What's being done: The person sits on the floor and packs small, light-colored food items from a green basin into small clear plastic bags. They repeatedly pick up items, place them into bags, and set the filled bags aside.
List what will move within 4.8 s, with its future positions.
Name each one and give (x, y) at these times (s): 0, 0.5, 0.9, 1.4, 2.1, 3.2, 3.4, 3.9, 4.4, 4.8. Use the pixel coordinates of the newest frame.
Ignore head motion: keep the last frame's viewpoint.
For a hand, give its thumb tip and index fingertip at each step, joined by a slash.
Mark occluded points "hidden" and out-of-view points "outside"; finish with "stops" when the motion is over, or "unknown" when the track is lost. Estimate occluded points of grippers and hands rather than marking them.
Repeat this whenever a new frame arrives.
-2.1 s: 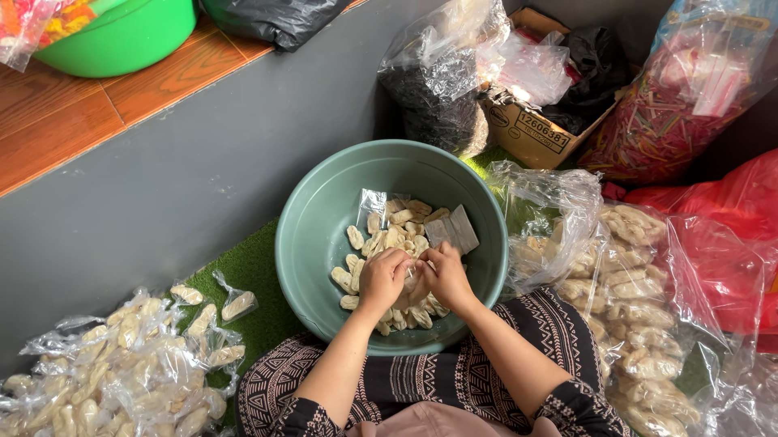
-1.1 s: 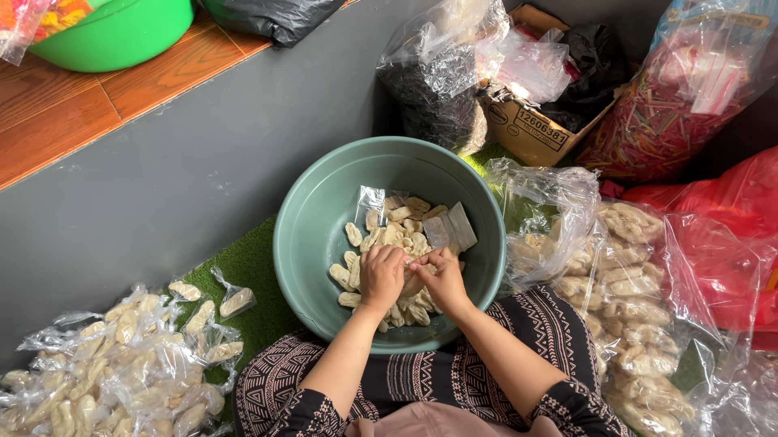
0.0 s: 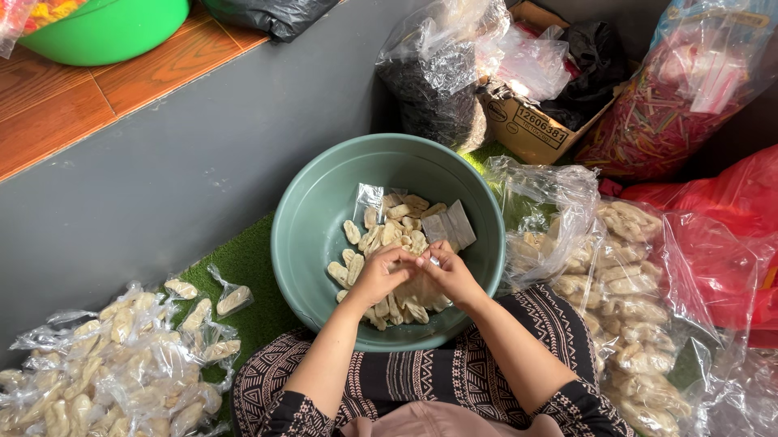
clear packet of pale crackers: (419, 285) (403, 307) (397, 315) (401, 312) (403, 298) (407, 279) (403, 279) (409, 289) (435, 309) (432, 291)
left hand: (413, 271)/(415, 261) (389, 316)/(398, 319) (382, 290)/(386, 289) (392, 310)/(392, 289) (399, 281)/(400, 270) (398, 253)/(397, 255) (394, 250)/(395, 252) (402, 267)/(410, 261) (425, 305)/(426, 302) (424, 316)/(421, 312)
right hand: (419, 262)/(421, 268) (419, 342)/(426, 341) (419, 304)/(419, 288) (400, 307)/(401, 286) (413, 280)/(411, 274) (414, 267)/(418, 261) (410, 269)/(408, 270) (409, 284)/(412, 275) (433, 293)/(441, 301) (449, 285)/(448, 279)

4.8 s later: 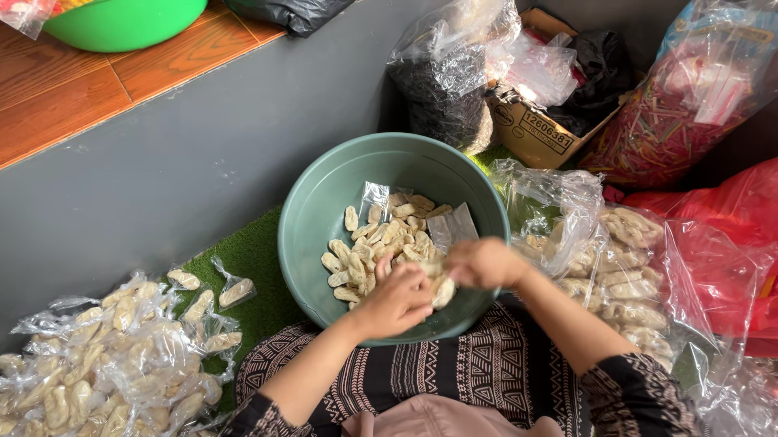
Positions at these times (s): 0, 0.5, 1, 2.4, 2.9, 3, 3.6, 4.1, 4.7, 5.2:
clear packet of pale crackers: (435, 284) (421, 265) (412, 241) (702, 225) hidden hidden hidden hidden hidden hidden
clear packet of pale crackers: (531, 249) (531, 249) (531, 249) (531, 249) (531, 249) (531, 249) hidden hidden hidden (524, 206)
left hand: (428, 307)/(424, 304) (401, 253)/(398, 256) (405, 248)/(380, 220) (365, 236)/(377, 245) (361, 238)/(372, 242) (362, 238)/(372, 242) (380, 248)/(380, 248) (372, 244)/(372, 243) (355, 242)/(354, 239) (369, 240)/(365, 235)
right hand: (452, 278)/(451, 273) (450, 237)/(445, 236) (433, 247)/(434, 229) (694, 269)/(716, 253) unknown

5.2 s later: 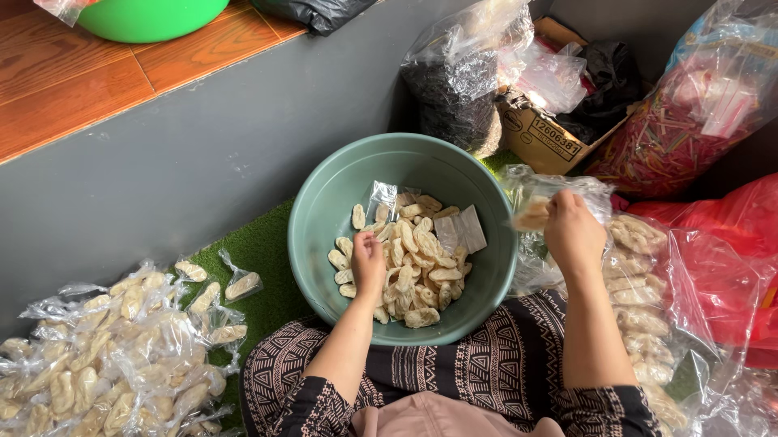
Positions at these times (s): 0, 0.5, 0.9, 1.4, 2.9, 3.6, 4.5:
clear packet of pale crackers: (535, 215) (438, 277) (435, 281) (426, 283) (411, 272) (426, 288) (422, 279)
left hand: (378, 241)/(374, 235) (439, 271)/(434, 246) (427, 263)/(427, 256) (417, 255)/(417, 259) (405, 253)/(406, 256) (411, 278)/(426, 276) (412, 266)/(421, 260)
right hand: (551, 205)/(553, 206) (443, 258)/(444, 256) (440, 262)/(438, 255) (427, 260)/(436, 259) (421, 291)/(430, 288) (442, 278)/(443, 270) (427, 268)/(434, 251)

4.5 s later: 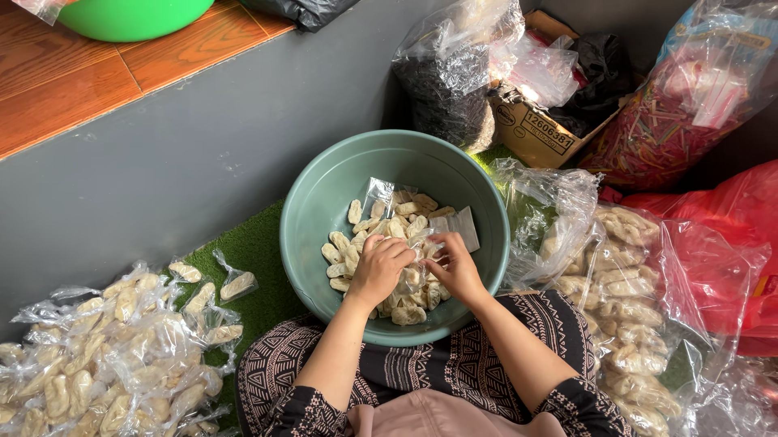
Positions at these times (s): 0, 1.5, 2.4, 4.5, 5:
clear packet of pale crackers: (417, 273) (395, 264) (409, 234) hidden hidden
left hand: (406, 260)/(414, 255) (369, 235)/(376, 240) (348, 235)/(342, 223) unknown
right hand: (421, 262)/(428, 245) (428, 261)/(425, 248) (431, 248)/(438, 235) (548, 359)/(549, 357) (582, 325)/(584, 319)

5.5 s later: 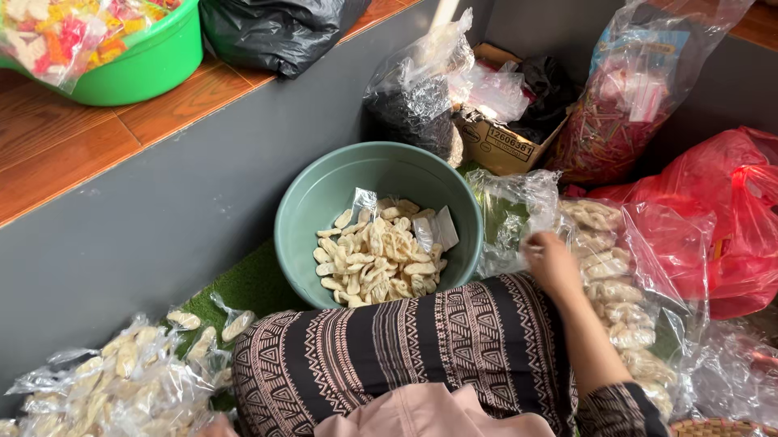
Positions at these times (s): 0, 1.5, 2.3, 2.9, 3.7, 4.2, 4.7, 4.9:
clear packet of pale crackers: hidden (531, 236) (480, 238) (418, 228) (391, 282) (389, 282) (398, 290) (400, 288)
right hand: (523, 247)/(527, 244) (506, 242)/(534, 232) (504, 237)/(480, 236) (440, 227)/(425, 221) (397, 282)/(396, 269) (387, 271)/(388, 273) (396, 293)/(405, 290) (400, 301)/(416, 296)

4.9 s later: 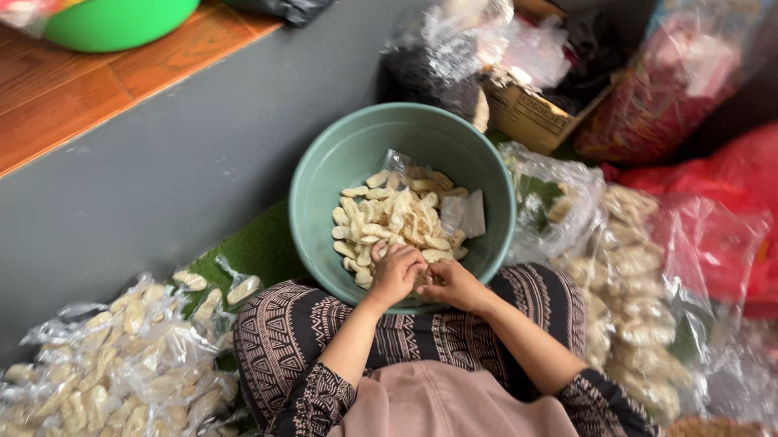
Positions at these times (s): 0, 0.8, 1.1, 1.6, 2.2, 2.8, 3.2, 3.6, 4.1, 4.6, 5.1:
clear packet of pale crackers: (419, 277) (435, 262) (432, 261) (431, 245) (406, 233) (408, 250) (408, 261) (407, 252) (407, 238) (410, 258) (409, 250)
left hand: (419, 264)/(416, 267) (426, 266)/(434, 263) (425, 268)/(434, 269) (429, 264)/(430, 262) (381, 228)/(385, 223) (411, 257)/(404, 228) (410, 260)/(406, 245) (408, 249)/(392, 231) (394, 239)/(390, 223) (398, 240)/(399, 248) (407, 248)/(403, 237)
right hand: (419, 292)/(437, 286) (444, 274)/(449, 274) (436, 265)/(428, 241) (450, 216)/(450, 218) (434, 225)/(429, 230) (420, 247)/(421, 218) (415, 256)/(414, 244) (423, 247)/(424, 244) (427, 236)/(432, 237) (423, 240)/(427, 240) (417, 252)/(420, 246)

